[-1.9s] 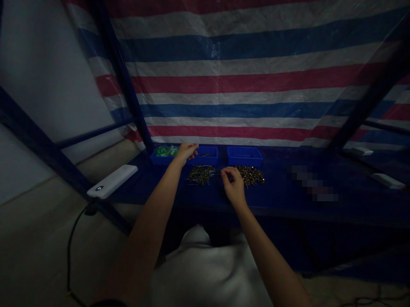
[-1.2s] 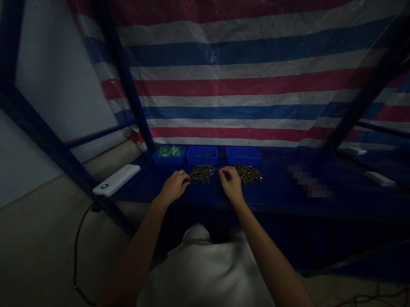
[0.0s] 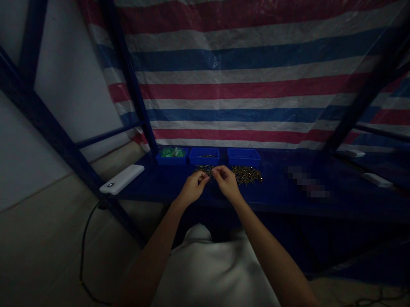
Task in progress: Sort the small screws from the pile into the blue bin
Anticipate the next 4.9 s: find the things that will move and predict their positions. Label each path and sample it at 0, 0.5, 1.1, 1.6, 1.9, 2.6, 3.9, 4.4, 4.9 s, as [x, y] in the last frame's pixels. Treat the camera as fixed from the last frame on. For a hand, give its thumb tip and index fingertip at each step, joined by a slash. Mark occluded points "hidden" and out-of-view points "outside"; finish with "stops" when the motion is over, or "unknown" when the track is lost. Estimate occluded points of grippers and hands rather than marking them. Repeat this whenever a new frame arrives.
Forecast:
thin metal screw: [211, 175] [211, 167] [196, 171] [204, 163] [201, 145] hidden hidden hidden hidden
left hand: [209, 178]/[208, 180] [207, 167]/[206, 170] [198, 172]/[197, 173] [202, 169]/[201, 171] [199, 151]/[199, 153] [194, 141]/[193, 144] [201, 176]/[200, 179] stops
right hand: [214, 171]/[213, 173] [229, 168]/[227, 168] [225, 172]/[224, 171] [226, 173]/[224, 172] [225, 173]/[223, 172] [225, 173]/[223, 172] [221, 172]/[220, 171] stops

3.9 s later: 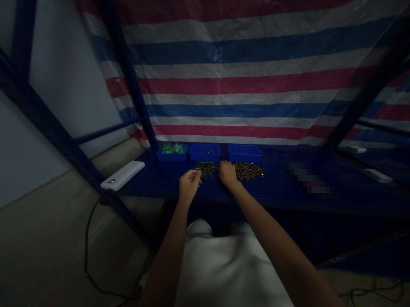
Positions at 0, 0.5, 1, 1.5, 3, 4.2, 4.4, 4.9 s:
left hand: [201, 172]/[201, 175] [204, 174]/[203, 178] [202, 173]/[203, 178] [208, 166]/[208, 171] [207, 161]/[209, 166] [197, 151]/[200, 154] [196, 160]/[199, 163] [202, 164]/[204, 168]
right hand: [221, 168]/[221, 167] [222, 170]/[221, 167] [222, 170]/[221, 165] [214, 165]/[212, 165] [229, 168]/[227, 166] [226, 167]/[224, 165] [221, 165]/[221, 165] [220, 166]/[220, 166]

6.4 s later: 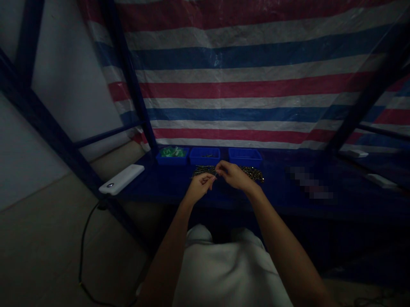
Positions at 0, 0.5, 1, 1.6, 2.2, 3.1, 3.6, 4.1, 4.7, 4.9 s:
thin metal screw: [215, 175] [199, 162] [193, 165] [202, 148] hidden hidden hidden hidden hidden hidden
thin metal screw: hidden hidden hidden hidden hidden hidden [213, 172] [208, 159] [215, 157] [217, 159]
left hand: [215, 178]/[215, 181] [202, 156]/[206, 159] [200, 160]/[203, 164] [202, 152]/[203, 155] [202, 145]/[206, 148] [206, 170]/[208, 173] [214, 176]/[214, 178] [208, 161]/[209, 165] [215, 161]/[215, 164] [214, 163]/[214, 166]
right hand: [218, 171]/[216, 172] [233, 170]/[231, 168] [231, 172]/[229, 170] [231, 173]/[229, 170] [231, 174]/[228, 170] [223, 173]/[222, 172] [218, 171]/[214, 171] [230, 169]/[227, 166] [228, 172]/[225, 168] [228, 172]/[225, 169]

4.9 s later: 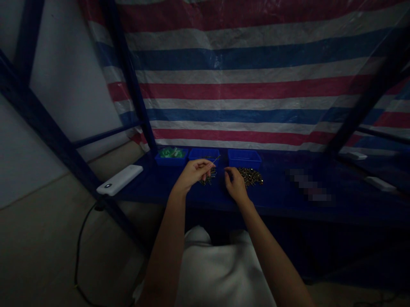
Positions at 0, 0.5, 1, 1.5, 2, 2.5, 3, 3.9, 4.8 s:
thin metal screw: [215, 160] [211, 148] [207, 145] hidden hidden hidden hidden hidden hidden
thin metal screw: hidden hidden hidden hidden hidden hidden hidden [213, 167] [185, 149]
left hand: [212, 165]/[213, 167] [208, 155]/[209, 159] [206, 145]/[207, 148] [197, 162]/[200, 164] [202, 172]/[204, 175] [203, 172]/[205, 176] [203, 173]/[205, 177] [212, 170]/[213, 175] [195, 156]/[195, 161]
right hand: [227, 174]/[223, 170] [226, 174]/[223, 171] [226, 174]/[222, 171] [218, 177]/[216, 176] [211, 177]/[213, 178] [212, 178]/[213, 178] [214, 176]/[214, 178] [214, 169]/[214, 171] [223, 173]/[222, 174]

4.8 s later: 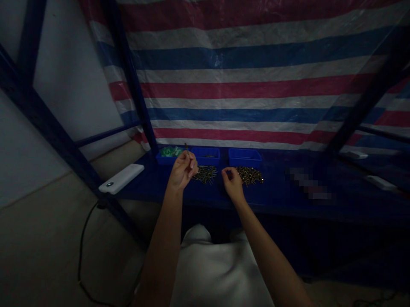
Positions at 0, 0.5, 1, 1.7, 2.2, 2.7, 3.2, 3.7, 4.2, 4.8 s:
thin metal screw: [186, 148] [208, 143] hidden hidden hidden hidden hidden hidden hidden hidden
thin metal screw: hidden hidden hidden hidden hidden hidden [205, 157] [209, 169] [205, 172] [211, 170]
left hand: [196, 155]/[197, 160] [206, 147]/[206, 150] [202, 143]/[205, 146] [196, 168]/[198, 170] [196, 169]/[199, 171] [196, 169]/[199, 171] [197, 169]/[199, 172] [207, 173]/[208, 175] [206, 176]/[204, 180] [212, 174]/[213, 175]
right hand: [224, 172]/[223, 172] [225, 173]/[223, 173] [224, 173]/[222, 173] [211, 168]/[209, 170] [209, 168]/[209, 170] [208, 169]/[209, 172] [208, 162]/[208, 163] [212, 167]/[212, 169] [208, 177]/[204, 174] [212, 168]/[210, 167]

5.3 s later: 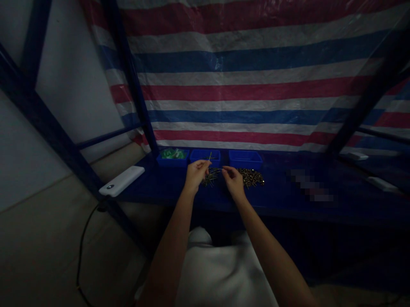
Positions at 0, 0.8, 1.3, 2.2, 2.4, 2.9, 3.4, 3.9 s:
thin metal screw: hidden hidden hidden hidden hidden [211, 169] [206, 144] [195, 145]
left hand: [210, 162]/[211, 165] [205, 161]/[206, 163] [204, 147]/[205, 151] [203, 170]/[204, 173] [204, 171]/[205, 174] [213, 176]/[213, 178] [209, 153]/[211, 153] [203, 153]/[205, 156]
right hand: [222, 169]/[222, 167] [223, 175]/[221, 173] [224, 175]/[220, 173] [212, 175]/[214, 177] [212, 172]/[213, 175] [212, 165]/[212, 169] [222, 171]/[220, 172] [220, 174]/[218, 175]

